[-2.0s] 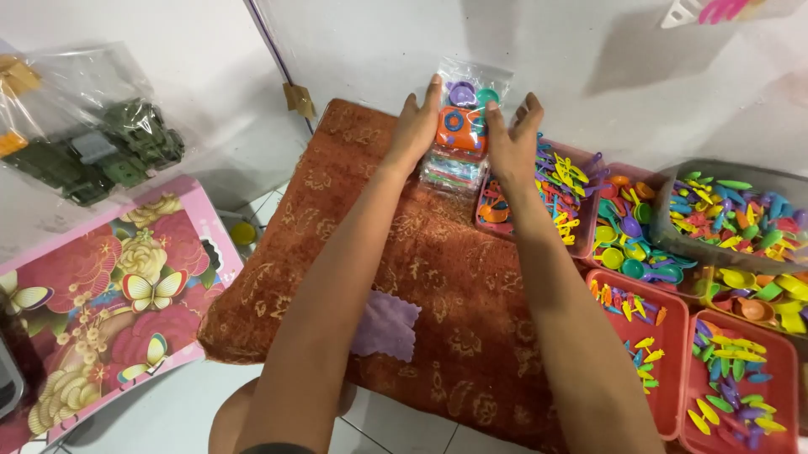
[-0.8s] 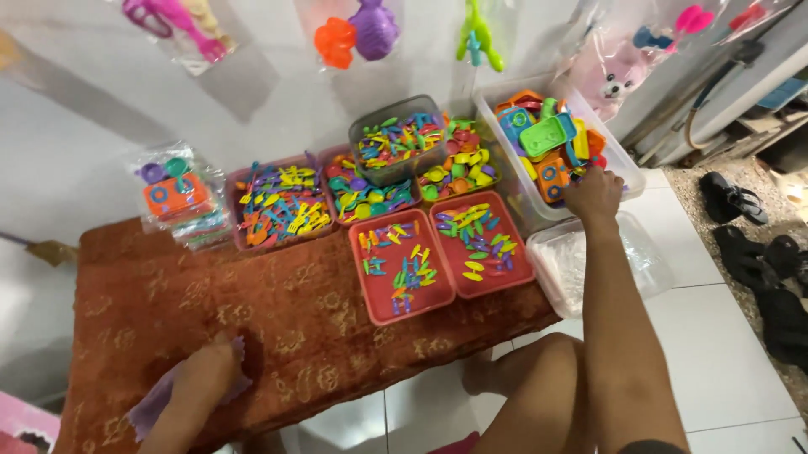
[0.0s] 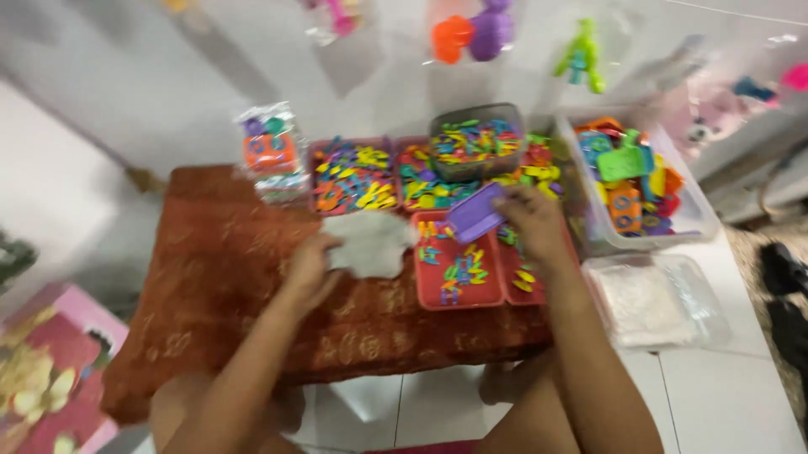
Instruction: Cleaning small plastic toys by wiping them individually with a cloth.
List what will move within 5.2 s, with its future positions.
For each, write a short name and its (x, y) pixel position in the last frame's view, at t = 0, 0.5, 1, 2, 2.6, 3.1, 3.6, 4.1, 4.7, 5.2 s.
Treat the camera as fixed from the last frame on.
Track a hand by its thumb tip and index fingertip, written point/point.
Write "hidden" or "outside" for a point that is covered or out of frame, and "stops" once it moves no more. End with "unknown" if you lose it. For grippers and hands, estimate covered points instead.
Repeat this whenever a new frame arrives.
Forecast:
small purple and white cloth: (369, 243) (432, 233) (428, 246) (414, 245) (408, 246) (410, 243) (414, 238) (420, 246) (408, 236) (417, 235)
purple toy stove: (476, 213) (425, 267) (404, 264) (405, 277) (401, 276) (397, 271) (404, 274) (406, 268) (401, 271) (400, 255)
left hand: (335, 245)/(346, 232) (429, 256)/(423, 243) (401, 266)/(409, 263) (399, 241)/(416, 254) (394, 234)/(408, 258) (387, 235)/(403, 253) (406, 233)/(428, 248) (397, 248)/(410, 252) (391, 245)/(412, 250) (385, 232)/(417, 240)
right hand: (495, 203)/(498, 193) (462, 252)/(455, 256) (415, 273)/(426, 248) (413, 274)/(417, 237) (407, 287)/(410, 254) (409, 284)/(403, 256) (408, 279)/(406, 251) (422, 266)/(423, 240) (412, 276)/(403, 249) (416, 274)/(411, 248)

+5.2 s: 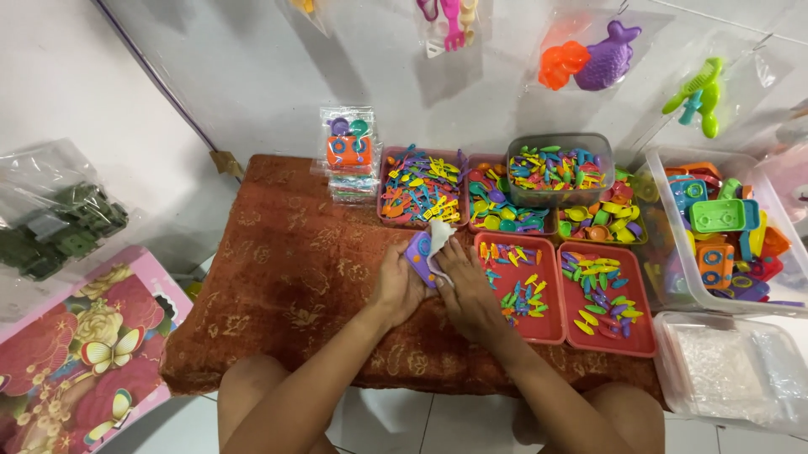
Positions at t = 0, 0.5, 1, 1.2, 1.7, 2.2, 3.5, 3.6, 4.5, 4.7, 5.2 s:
small purple and white cloth: (438, 240) (443, 241) (455, 252) (452, 279) (442, 282) (422, 255) (395, 412) (417, 394) (429, 420) (422, 428) (415, 421)
purple toy stove: (420, 259) (435, 261) (447, 265) (428, 254) hidden hidden (405, 433) (413, 429) (410, 449) (412, 449) (419, 448)
left hand: (406, 234)/(438, 243) (431, 260)/(448, 264) (453, 286)/(446, 243) (440, 272)/(425, 225) (423, 258)/(430, 267) (398, 237)/(425, 247) (385, 401)/(408, 403) (395, 403)/(422, 418) (389, 414)/(421, 427) (378, 401)/(414, 410) (391, 424)/(435, 420)
right hand: (436, 278)/(432, 252) (445, 272)/(444, 245) (462, 258)/(448, 244) (456, 266)/(442, 262) (465, 262)/(497, 219) (415, 305)/(424, 251) (420, 451)/(404, 414) (432, 438)/(423, 396) outside/(421, 430) outside/(409, 447) outside/(419, 434)

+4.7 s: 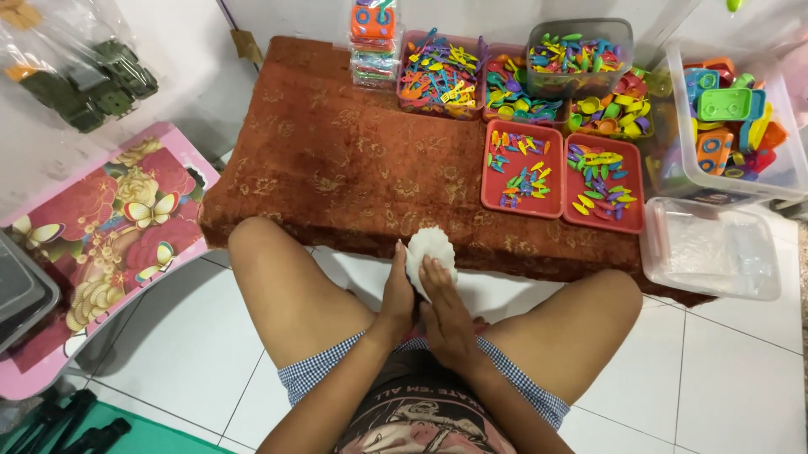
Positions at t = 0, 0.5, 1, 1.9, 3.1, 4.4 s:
small purple and white cloth: (429, 253) (424, 251) (435, 254) (446, 257) (418, 255) (420, 272)
purple toy stove: (420, 277) (425, 275) (428, 283) (429, 275) (415, 278) (404, 283)
left hand: (392, 238)/(423, 251) (404, 249)/(439, 260) (416, 257)/(431, 277) (417, 256)/(443, 277) (400, 253)/(430, 266) (386, 231)/(409, 244)
right hand: (421, 300)/(418, 267) (433, 294)/(426, 260) (437, 290)/(432, 257) (448, 283)/(441, 261) (406, 322)/(418, 275) (421, 317)/(410, 292)

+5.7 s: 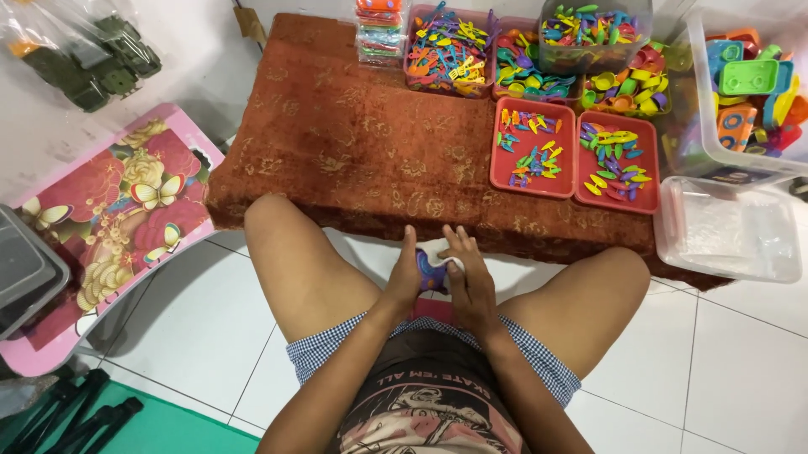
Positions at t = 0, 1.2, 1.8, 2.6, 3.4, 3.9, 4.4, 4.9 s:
small purple and white cloth: (437, 253) (441, 240) (433, 246) (428, 239) (433, 240) (441, 230) (439, 234) (433, 236)
purple toy stove: (429, 271) (431, 270) (421, 275) (403, 252) (413, 258) (423, 249) (425, 260) (424, 265)
left hand: (410, 226)/(434, 239) (412, 236)/(437, 243) (412, 220)/(444, 237) (384, 221)/(419, 217) (395, 216)/(424, 221) (409, 237)/(433, 218) (414, 241)/(435, 240) (407, 241)/(435, 254)
right hand: (451, 261)/(436, 249) (442, 270)/(434, 243) (429, 283)/(424, 268) (432, 282)/(425, 251) (430, 284)/(427, 250) (446, 264)/(441, 233) (436, 266)/(432, 235) (437, 271)/(432, 241)

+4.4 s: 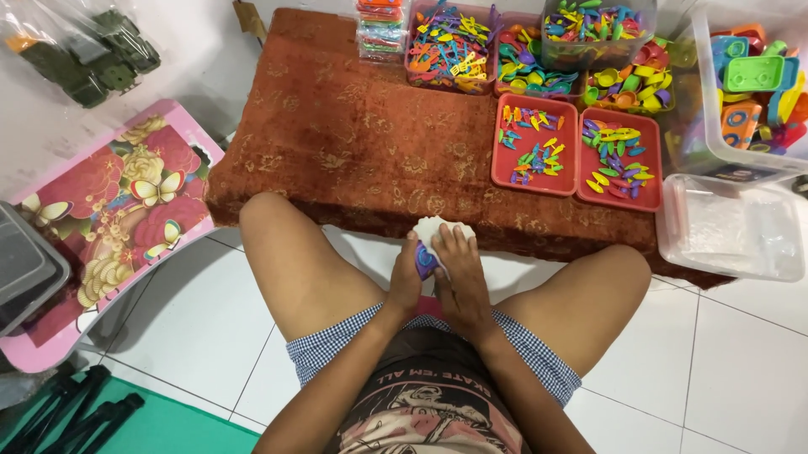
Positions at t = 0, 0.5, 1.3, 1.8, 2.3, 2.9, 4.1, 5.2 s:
small purple and white cloth: (438, 233) (433, 236) (429, 246) (431, 236) (433, 236) (436, 231) (439, 230) (432, 251)
left hand: (413, 241)/(434, 240) (406, 241)/(435, 254) (413, 227)/(447, 235) (397, 227)/(431, 232) (410, 225)/(430, 223) (403, 235)/(436, 262) (444, 265)/(433, 234) (425, 250)/(429, 225)
right hand: (436, 266)/(431, 235) (436, 271)/(432, 241) (441, 263)/(427, 248) (441, 267)/(433, 240) (432, 273)/(424, 244) (445, 266)/(443, 234) (453, 260)/(447, 231) (454, 261)/(438, 243)

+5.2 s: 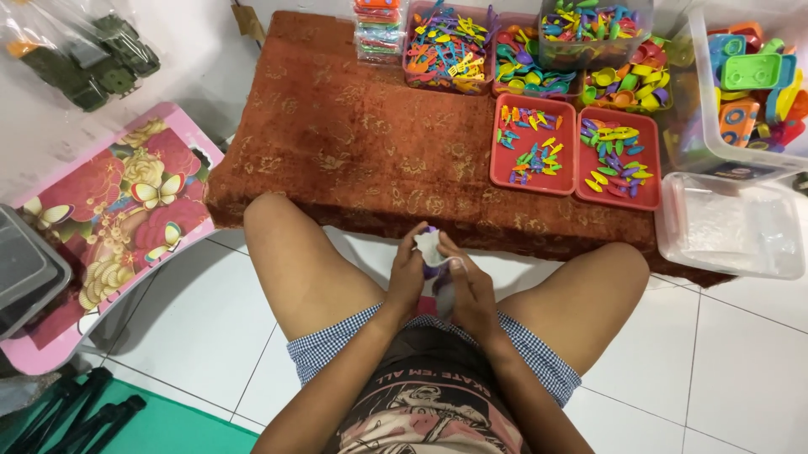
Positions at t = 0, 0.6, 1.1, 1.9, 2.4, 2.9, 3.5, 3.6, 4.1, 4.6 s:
small purple and white cloth: (432, 251) (439, 234) (446, 229) (438, 239) (441, 239) (435, 237) (434, 240) (429, 240) (436, 236) (438, 235)
purple toy stove: (429, 267) (438, 269) (441, 264) (433, 272) (423, 265) (425, 263) (416, 235) (411, 233) (423, 258) (424, 247)
left hand: (425, 250)/(429, 224) (436, 259)/(431, 233) (440, 262)/(445, 237) (430, 249)/(444, 249) (421, 230)/(447, 228) (401, 228)/(435, 225) (401, 219)/(429, 216) (387, 218)/(420, 214) (435, 250)/(432, 234) (410, 231)/(423, 214)
right hand: (454, 260)/(438, 243) (451, 263)/(444, 236) (461, 254)/(450, 230) (446, 261)/(436, 244) (435, 276)/(427, 250) (445, 268)/(430, 246) (432, 276)/(417, 253) (427, 283)/(412, 261) (441, 268)/(431, 241) (443, 269)/(440, 238)

